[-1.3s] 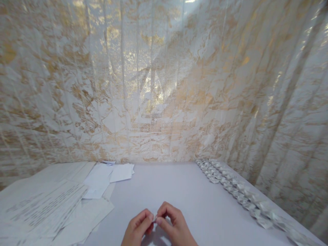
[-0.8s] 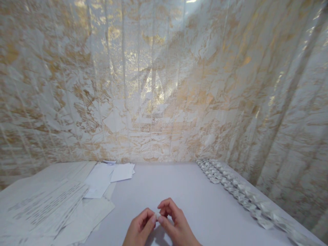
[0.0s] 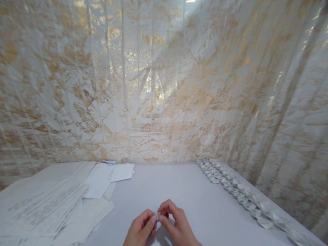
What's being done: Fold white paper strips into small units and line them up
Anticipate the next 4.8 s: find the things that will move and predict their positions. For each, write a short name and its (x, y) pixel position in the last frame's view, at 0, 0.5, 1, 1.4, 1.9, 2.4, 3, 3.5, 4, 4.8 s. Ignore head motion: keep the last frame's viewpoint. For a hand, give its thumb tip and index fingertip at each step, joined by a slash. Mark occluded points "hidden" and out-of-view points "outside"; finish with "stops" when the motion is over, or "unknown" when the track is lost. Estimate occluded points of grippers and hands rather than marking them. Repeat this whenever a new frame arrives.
left hand: (158, 215)/(155, 228) (158, 216)/(154, 229) (156, 213)/(159, 219) (156, 215)/(153, 210) (155, 215)/(153, 220) (152, 211)/(150, 214) (157, 215)/(157, 225) (153, 210)/(157, 220) (155, 213)/(159, 211) (154, 216)/(153, 213)
right hand: (159, 217)/(159, 217) (158, 215)/(160, 212) (157, 216)/(159, 211) (158, 215)/(156, 213) (157, 213)/(159, 221) (154, 219)/(157, 218) (155, 217)/(159, 224) (161, 218)/(158, 225) (162, 207)/(163, 212) (164, 223)/(159, 212)

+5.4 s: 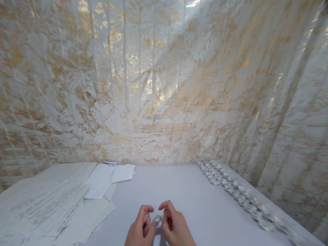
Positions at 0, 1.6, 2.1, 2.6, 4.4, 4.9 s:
small folded white paper unit: (158, 221) (223, 182) (219, 184) (220, 183) (218, 185) (218, 185)
right hand: (164, 225)/(159, 213) (219, 182)/(217, 183) (220, 185)/(218, 186) (221, 182)/(215, 179) (177, 245)/(160, 226) (180, 243)/(163, 215)

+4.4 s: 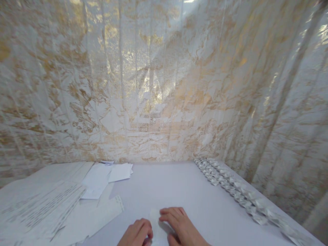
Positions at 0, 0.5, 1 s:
right hand: (175, 242)/(158, 224) (178, 239)/(161, 213) (177, 240)/(162, 224)

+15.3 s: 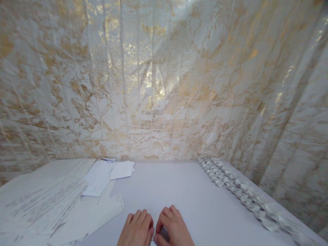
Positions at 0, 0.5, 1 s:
right hand: (158, 240)/(155, 233) (161, 239)/(157, 240) (160, 239)/(156, 242)

